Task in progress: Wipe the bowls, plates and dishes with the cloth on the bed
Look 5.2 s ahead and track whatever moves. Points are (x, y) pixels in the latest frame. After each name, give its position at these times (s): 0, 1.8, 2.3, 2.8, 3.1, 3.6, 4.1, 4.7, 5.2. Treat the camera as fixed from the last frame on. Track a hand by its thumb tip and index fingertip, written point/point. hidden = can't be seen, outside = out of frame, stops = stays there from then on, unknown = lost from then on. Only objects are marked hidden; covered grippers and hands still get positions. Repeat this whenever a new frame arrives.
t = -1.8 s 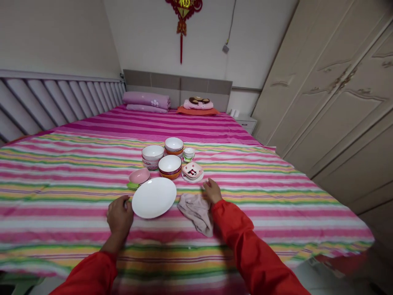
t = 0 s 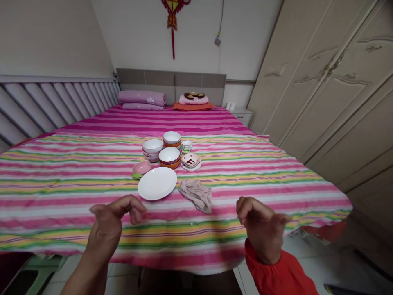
plain white plate: (157, 184) (156, 184) (179, 186) (188, 197) (194, 199) (190, 204) (198, 207) (188, 206) (195, 211)
pale pink cloth: (197, 195) (193, 189) (206, 187) (208, 189) (183, 200) (198, 190) (181, 194) (199, 200) (188, 187)
left hand: (91, 208)/(142, 212) (153, 193)/(153, 203) (172, 195)/(171, 209) (182, 204)/(179, 194) (181, 200)/(184, 192) (179, 202)/(180, 197) (180, 204)/(183, 199) (177, 200)/(179, 198) (181, 204)/(184, 200)
right hand: (287, 213)/(241, 221) (199, 195)/(198, 187) (207, 183)/(204, 178) (207, 195)/(210, 183) (184, 218)/(179, 202) (200, 205)/(196, 191) (184, 210)/(179, 194) (199, 217)/(197, 201) (188, 202)/(185, 189)

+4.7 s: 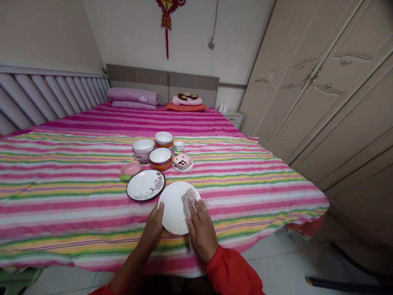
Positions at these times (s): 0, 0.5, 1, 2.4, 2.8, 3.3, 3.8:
plain white plate: (179, 208) (186, 213) (180, 207) (179, 211) (182, 204) (181, 213) (185, 207)
pale pink cloth: (190, 202) (179, 188) (177, 210) (186, 192) (172, 212) (186, 189) (179, 213)
left hand: (168, 203)/(170, 200) (171, 206)/(175, 202) (164, 201)/(170, 199) (166, 202)/(171, 198) (165, 199)/(170, 196) (167, 203)/(174, 200) (169, 195)/(175, 194)
right hand: (190, 219)/(188, 202) (179, 204)/(177, 191) (180, 230)/(176, 213) (183, 206)/(185, 190) (175, 232)/(171, 214) (186, 203)/(185, 189) (184, 231)/(178, 214)

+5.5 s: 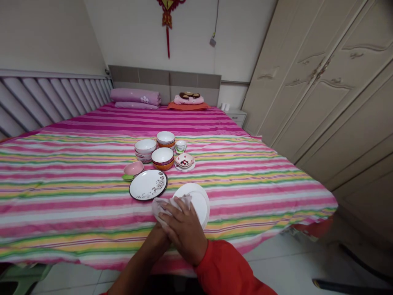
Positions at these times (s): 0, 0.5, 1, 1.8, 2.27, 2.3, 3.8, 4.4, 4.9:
plain white plate: (190, 208) (186, 212) (179, 197) (187, 201) (182, 207) (182, 206) (188, 214) (176, 199) (180, 200)
pale pink cloth: (165, 208) (195, 200) (197, 213) (171, 214) (188, 202) (190, 202) (176, 195) (197, 207) (167, 222)
left hand: (167, 210)/(174, 205) (180, 217)/(182, 202) (170, 202)/(167, 191) (173, 201)/(179, 199) (172, 202)/(177, 195) (171, 202)/(176, 195) (175, 208)/(181, 205) (158, 200)/(162, 192) (164, 201)/(177, 200)
right hand: (164, 229)/(156, 215) (196, 190)/(190, 181) (202, 213)/(201, 197) (182, 226)/(170, 214) (193, 200)/(186, 186) (195, 200)/(188, 185) (181, 202)/(175, 189) (201, 208)/(198, 194) (177, 234)/(164, 223)

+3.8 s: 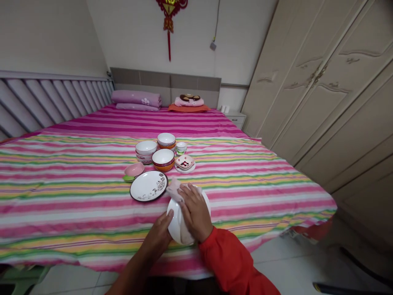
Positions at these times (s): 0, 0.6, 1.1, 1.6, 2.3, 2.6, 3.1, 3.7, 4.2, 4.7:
plain white plate: (189, 215) (176, 200) (180, 201) (192, 212) (178, 201) (183, 205) (179, 207) (192, 213) (180, 202) (197, 221)
pale pink cloth: (177, 196) (197, 208) (167, 223) (175, 205) (194, 213) (176, 209) (192, 209) (181, 201) (194, 210) (209, 199)
left hand: (176, 209)/(181, 206) (159, 200)/(162, 193) (165, 202)/(177, 201) (174, 208)/(179, 199) (160, 199)/(169, 194) (167, 203)/(174, 197) (166, 203)/(171, 197) (177, 208)/(183, 204) (160, 199)/(169, 194) (192, 244)/(201, 229)
right hand: (182, 203)/(176, 190) (201, 209)/(198, 195) (177, 235)/(164, 224) (182, 205)/(175, 191) (195, 221)/(195, 205) (181, 221)/(175, 206) (196, 209)/(193, 196) (185, 208)/(180, 194) (199, 221)/(195, 207) (215, 197)/(203, 198)

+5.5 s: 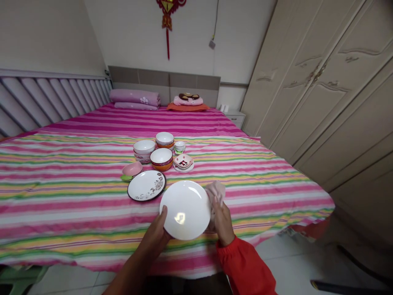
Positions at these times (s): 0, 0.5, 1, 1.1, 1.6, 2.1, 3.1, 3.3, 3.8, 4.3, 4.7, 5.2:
plain white plate: (185, 210) (184, 213) (182, 216) (179, 212) (184, 215) (169, 209) (205, 169) (210, 159) (213, 152) stops
pale pink cloth: (216, 197) (174, 216) (196, 199) (193, 208) (173, 210) (198, 194) (196, 205) (196, 205) (196, 205) (196, 205) (192, 193) (193, 192)
right hand: (214, 196)/(206, 187) (173, 228)/(167, 212) (195, 206)/(194, 192) (194, 214)/(193, 199) (175, 218)/(171, 203) (196, 187)/(195, 178) (214, 174)/(215, 179) (217, 164)/(217, 167) (218, 155)/(218, 157) unknown

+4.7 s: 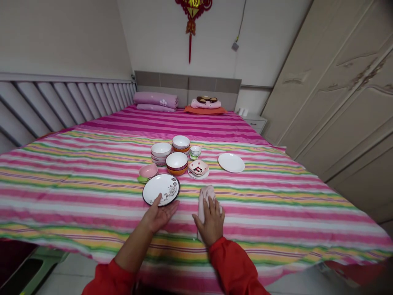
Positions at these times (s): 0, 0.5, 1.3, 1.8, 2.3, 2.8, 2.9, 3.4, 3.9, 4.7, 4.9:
pale pink cloth: (206, 202) (206, 201) (216, 208) (189, 212) (208, 209) (191, 204) (194, 204) (198, 213) (196, 204) (189, 206) (191, 209)
dark-rimmed floral plate: (161, 190) (160, 192) (189, 206) (200, 206) stops
left hand: (165, 195)/(172, 197) (164, 200)/(167, 198) (184, 210)/(185, 203) (184, 196)/(195, 194) stops
right hand: (196, 213)/(203, 199) (197, 212)/(203, 199) (221, 204)/(218, 199) (191, 219)/(183, 205) (207, 216)/(205, 204) (193, 214)/(188, 200) (196, 209)/(193, 194) (204, 233)/(196, 216) (197, 203)/(195, 191) (191, 223)/(186, 209) (191, 204)/(191, 193)

